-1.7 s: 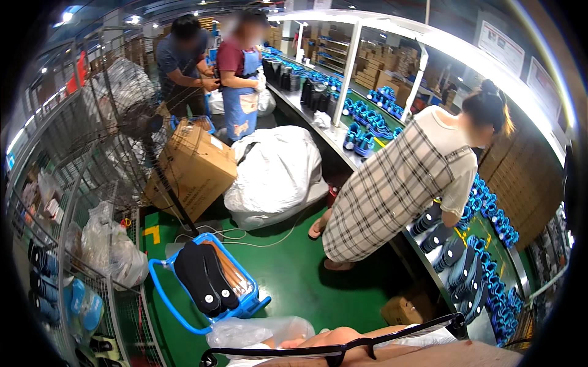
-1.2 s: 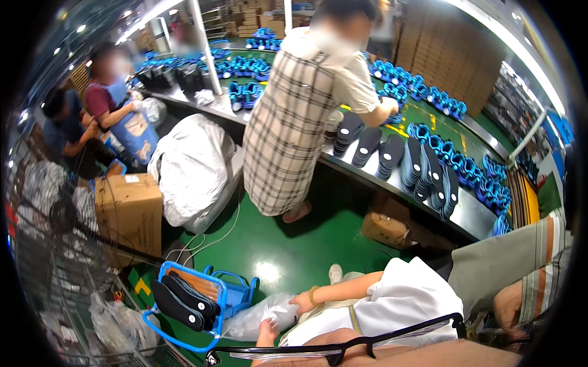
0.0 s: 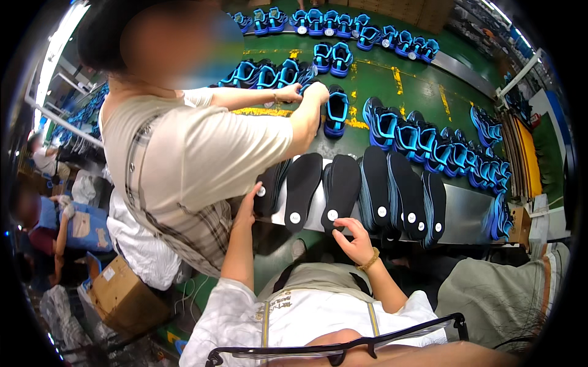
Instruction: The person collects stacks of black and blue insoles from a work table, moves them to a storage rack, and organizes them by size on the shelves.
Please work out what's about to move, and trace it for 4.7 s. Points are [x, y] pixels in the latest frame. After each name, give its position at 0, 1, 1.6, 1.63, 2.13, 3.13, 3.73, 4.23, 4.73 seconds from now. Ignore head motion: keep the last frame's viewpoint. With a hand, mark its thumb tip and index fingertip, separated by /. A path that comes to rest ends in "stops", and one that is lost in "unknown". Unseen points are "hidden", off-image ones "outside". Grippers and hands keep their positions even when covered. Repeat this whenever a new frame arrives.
stack of black and blue insoles: [268, 187] [264, 209] [263, 219] [264, 219] [264, 204] [240, 261] [240, 226] [266, 208] [293, 198]
left hand: [258, 186]/[262, 186] [261, 229]/[263, 226] [256, 238]/[253, 221] [257, 238]/[253, 221] [263, 228]/[251, 201] [243, 309]/[242, 284] [230, 279]/[233, 243] [249, 249]/[265, 213] [278, 257]/[290, 211]
right hand: [336, 234]/[338, 223] [284, 215]/[288, 191] [293, 215]/[294, 191] [293, 214]/[294, 191] [294, 208]/[296, 188] [339, 100]/[340, 97] [332, 106]/[321, 84] [273, 224]/[274, 194] [295, 235]/[299, 213]

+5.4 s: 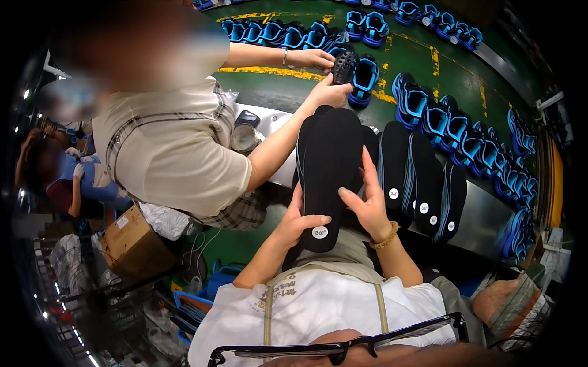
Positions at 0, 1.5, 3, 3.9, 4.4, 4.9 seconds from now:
stack of black and blue insoles: [329, 174] [370, 187] [315, 188] [311, 181] [307, 181] [291, 177]
left hand: [326, 221]/[317, 181] [337, 171]/[372, 174] [263, 197]/[310, 171] [264, 196]/[304, 170] [283, 165]/[321, 168] [258, 172]/[291, 155]
right hand: [343, 193]/[362, 150] [355, 217]/[363, 208] [342, 223]/[361, 215] [285, 225]/[296, 217] [331, 177]/[335, 174] [425, 186]/[431, 185]

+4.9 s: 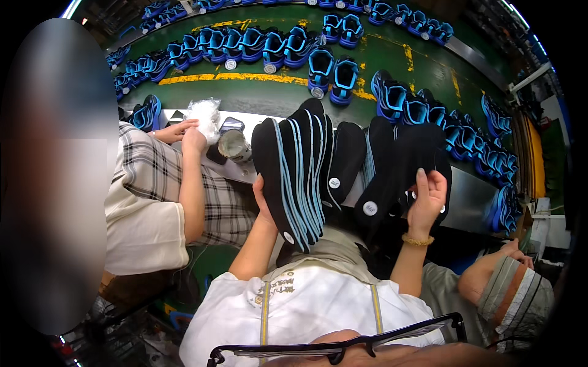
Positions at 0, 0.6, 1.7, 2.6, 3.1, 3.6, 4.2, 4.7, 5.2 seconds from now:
stack of black and blue insoles: [290, 176] [315, 184] [298, 206] [321, 257] [333, 299] [314, 320] [248, 324] [240, 324] [237, 329]
left hand: [256, 174]/[288, 154] [258, 197]/[299, 170] [252, 210]/[285, 205] [271, 248]/[311, 231] [281, 306]/[316, 288] [266, 331]/[296, 302] [207, 319]/[231, 308] [211, 311]/[243, 298] [240, 341]/[242, 313]
right hand: [420, 171]/[425, 170] [356, 202]/[365, 192] [271, 245]/[275, 224] [306, 297]/[308, 292] [400, 298]/[412, 284] [340, 327]/[344, 318] [273, 331]/[272, 315] [267, 335]/[262, 329] [247, 358]/[251, 344]

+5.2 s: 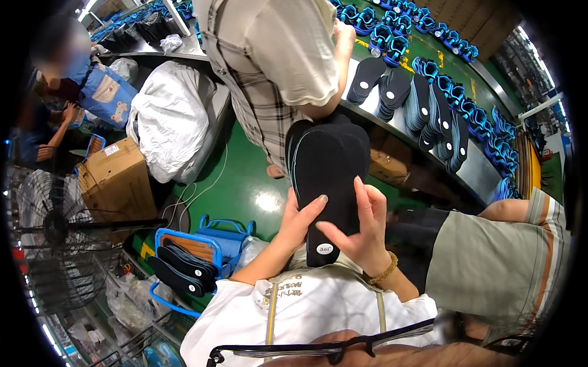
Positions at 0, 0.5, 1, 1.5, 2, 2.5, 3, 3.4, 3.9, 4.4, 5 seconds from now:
stack of black and blue insoles: [328, 183] [289, 192] [252, 223] [234, 211] [240, 244] [220, 290] [196, 332] [197, 333] [207, 310] [215, 300] [270, 273]
single black insole with blue underside: hidden hidden [279, 220] [267, 210] [272, 197] [249, 230] [263, 298] [269, 311] [282, 294] [296, 300] [342, 296]
left hand: [324, 202]/[322, 180] [323, 251]/[276, 202] [275, 235]/[239, 223] [262, 222]/[225, 219] [246, 247]/[232, 236] [251, 294]/[217, 295] [243, 329]/[206, 344] [243, 328]/[203, 347] [265, 321]/[214, 337] [259, 323]/[220, 320] [317, 307]/[264, 300]
right hand: [326, 227]/[359, 180] [312, 263]/[340, 194] [278, 246]/[287, 203] [270, 236]/[265, 198] [287, 197]/[277, 184] [267, 235]/[258, 207] [250, 292]/[253, 303] [252, 309]/[241, 308] [257, 295]/[248, 297] [267, 293]/[259, 293] [314, 282]/[306, 282]

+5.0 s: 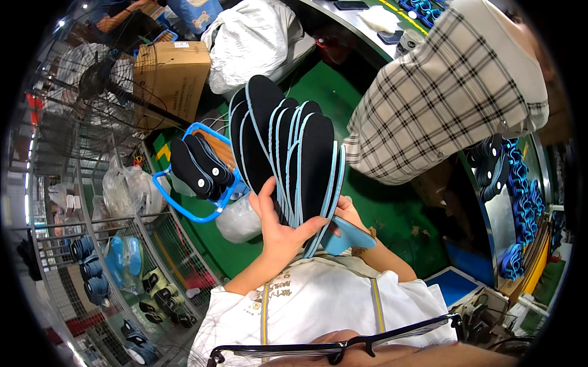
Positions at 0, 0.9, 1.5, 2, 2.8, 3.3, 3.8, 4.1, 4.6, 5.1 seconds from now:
stack of black and blue insoles: [289, 161] [274, 124] [278, 125] [278, 162] [249, 168] [251, 168] [258, 167] [263, 174] [267, 179] [254, 171]
single black insole with blue underside: [347, 236] [338, 191] [333, 178] [334, 198] [362, 198] [344, 210] [331, 211] [321, 212] [315, 213] [302, 230]
left hand: [321, 220]/[270, 180] [303, 171]/[254, 138] [306, 157]/[263, 136] [272, 161]/[268, 158] [241, 180]/[243, 160] [243, 177]/[244, 160] [251, 179]/[245, 165] [249, 175]/[248, 169] [249, 174]/[252, 170] [253, 194]/[238, 174]
right hand: [325, 204]/[318, 200] [308, 168]/[299, 167] [307, 163]/[300, 163] [314, 180]/[305, 178] [333, 174]/[328, 169] [320, 184]/[324, 175] [315, 182]/[317, 175] [308, 183]/[306, 175] [304, 184]/[299, 176] [299, 193]/[295, 181]

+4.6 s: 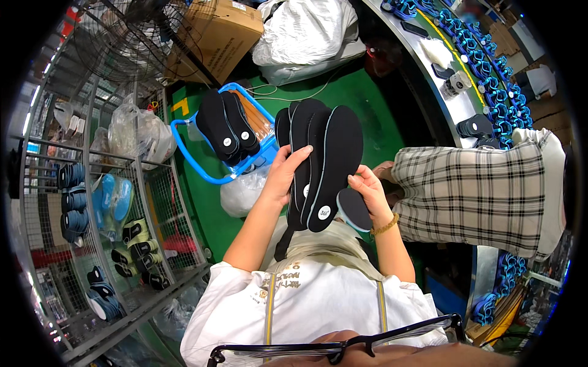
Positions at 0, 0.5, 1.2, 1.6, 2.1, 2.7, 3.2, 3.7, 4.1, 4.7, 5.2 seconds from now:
stack of black and blue insoles: [319, 161] [310, 148] [304, 142] [302, 141] [306, 152] [365, 136] [393, 123] [417, 105] [410, 109] [361, 119] [392, 143]
single black insole with blue underside: [354, 210] [337, 223] [341, 228] [339, 228] [327, 224] [379, 200] [414, 169] [417, 155] [406, 167] [456, 251] [486, 142]
small stack of black and blue insoles: hidden hidden hidden hidden hidden hidden hidden hidden hidden [471, 232] [495, 152]
left hand: [307, 149]/[305, 146] [306, 171]/[291, 145] [314, 200]/[284, 156] [313, 199]/[280, 155] [298, 172]/[292, 152] [340, 147]/[355, 150] [378, 128]/[385, 131] [411, 118]/[405, 110] [403, 134]/[395, 110] [365, 108]/[366, 115] [392, 131]/[393, 138]
right hand: [352, 178]/[349, 169] [346, 185]/[344, 173] [346, 188]/[341, 174] [343, 187]/[337, 172] [335, 187]/[335, 178] [384, 164]/[380, 153] [415, 141]/[410, 133] [430, 135]/[430, 127] [422, 147]/[423, 141] [468, 244]/[468, 248] [492, 147]/[491, 151]

